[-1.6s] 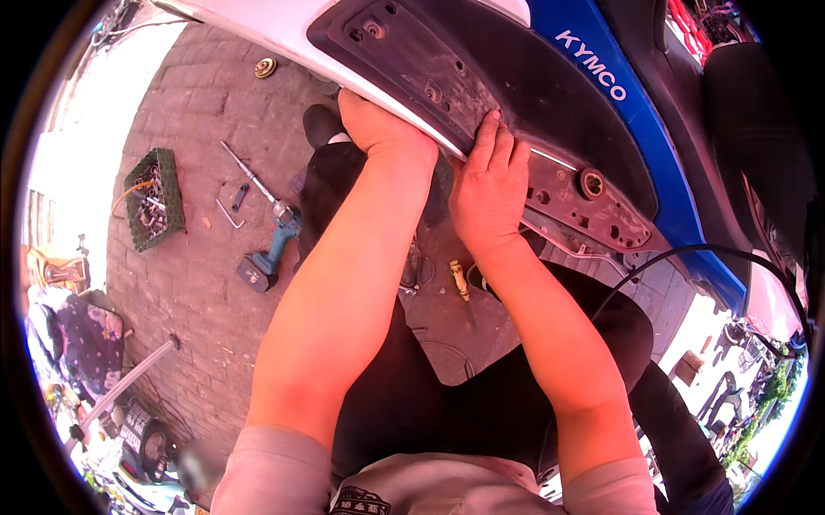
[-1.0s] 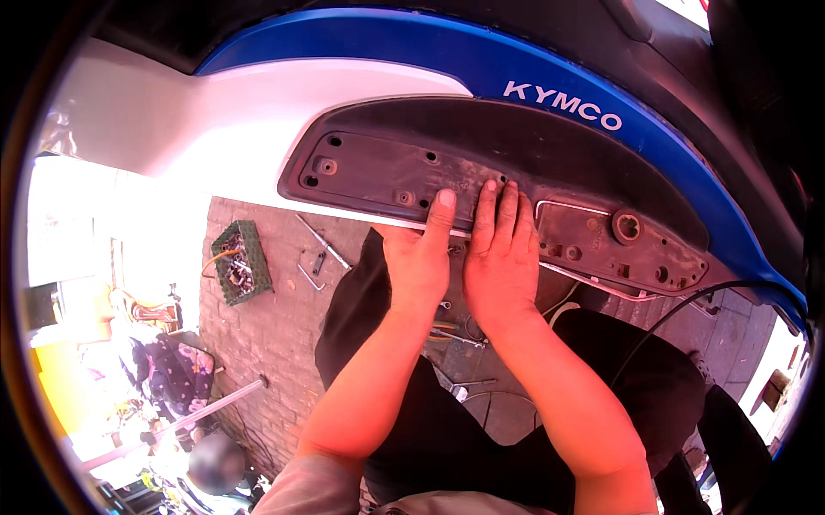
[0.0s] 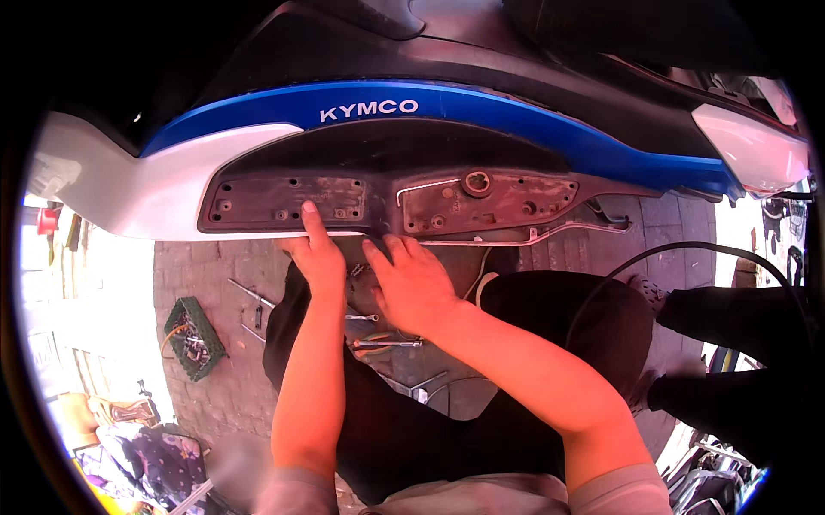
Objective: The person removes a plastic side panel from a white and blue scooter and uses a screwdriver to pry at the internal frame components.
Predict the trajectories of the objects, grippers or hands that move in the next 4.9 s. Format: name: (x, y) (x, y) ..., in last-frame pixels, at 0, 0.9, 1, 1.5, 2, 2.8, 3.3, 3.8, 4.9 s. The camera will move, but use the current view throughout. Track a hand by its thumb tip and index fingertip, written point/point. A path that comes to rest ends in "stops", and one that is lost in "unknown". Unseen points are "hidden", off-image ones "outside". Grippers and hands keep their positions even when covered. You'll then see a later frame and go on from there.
long white plastic side skirt panel: (419, 243) (471, 246) stops
left hand: (311, 203)/(288, 214) (431, 219)/(439, 219) (430, 217)/(437, 213) (414, 219)/(435, 213) (422, 220)/(427, 215) (416, 212)/(427, 212) (410, 203)/(422, 206) (404, 206)/(419, 191) (397, 207)/(417, 187)
right hand: (385, 286)/(381, 240) (507, 208)/(504, 204) (508, 209)/(504, 203) (508, 215)/(508, 209) (511, 219)/(517, 203) (528, 194)/(531, 187) (520, 190)/(520, 185) (518, 200)/(520, 190) (558, 195)/(532, 176)

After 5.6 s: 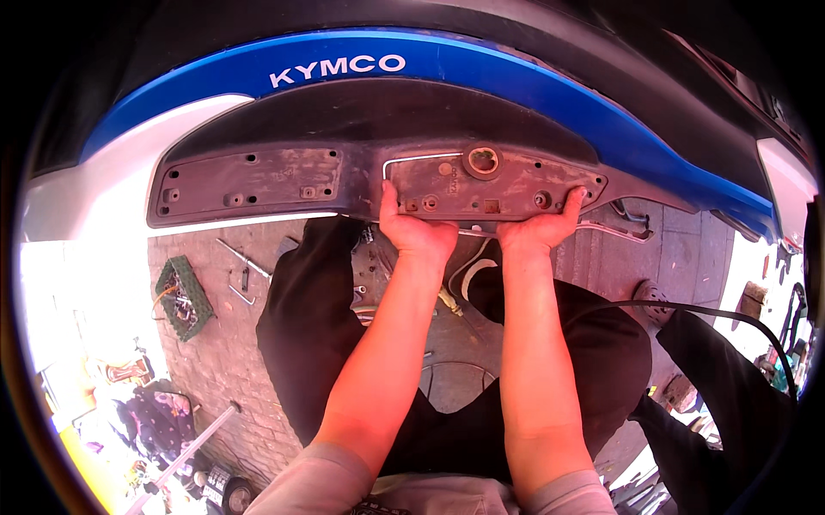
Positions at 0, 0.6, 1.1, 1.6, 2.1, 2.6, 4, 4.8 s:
long white plastic side skirt panel: (476, 233) (476, 233) (476, 233) (476, 233) (476, 233) (476, 233) (472, 227) (447, 233)
left hand: (384, 183)/(413, 161) (378, 185)/(407, 164) (378, 178)/(407, 163) (405, 184)/(415, 178) (411, 185)/(426, 201) (406, 268)/(395, 286) (438, 240)/(419, 239) (433, 263)/(408, 249)
right hand: (582, 190)/(555, 161) (575, 192)/(552, 164) (573, 192)/(553, 164) (572, 190)/(549, 167) (537, 192)/(516, 187) (413, 137)/(414, 179) (519, 242)/(537, 245) (463, 266)/(487, 248)

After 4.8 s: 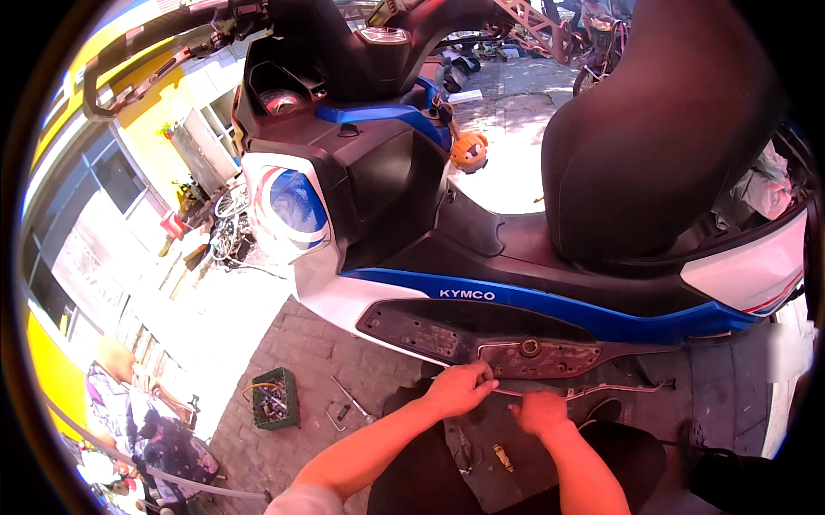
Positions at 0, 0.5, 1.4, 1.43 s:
long white plastic side skirt panel: (508, 391) (484, 393) (494, 387) (491, 388)
left hand: (495, 381)/(485, 377) (457, 96)/(429, 86) (239, 17)/(196, 41) (236, 18)/(195, 40)
right hand: (514, 404)/(531, 398) (489, 416)/(503, 396) (501, 408)/(513, 387) (497, 411)/(509, 390)

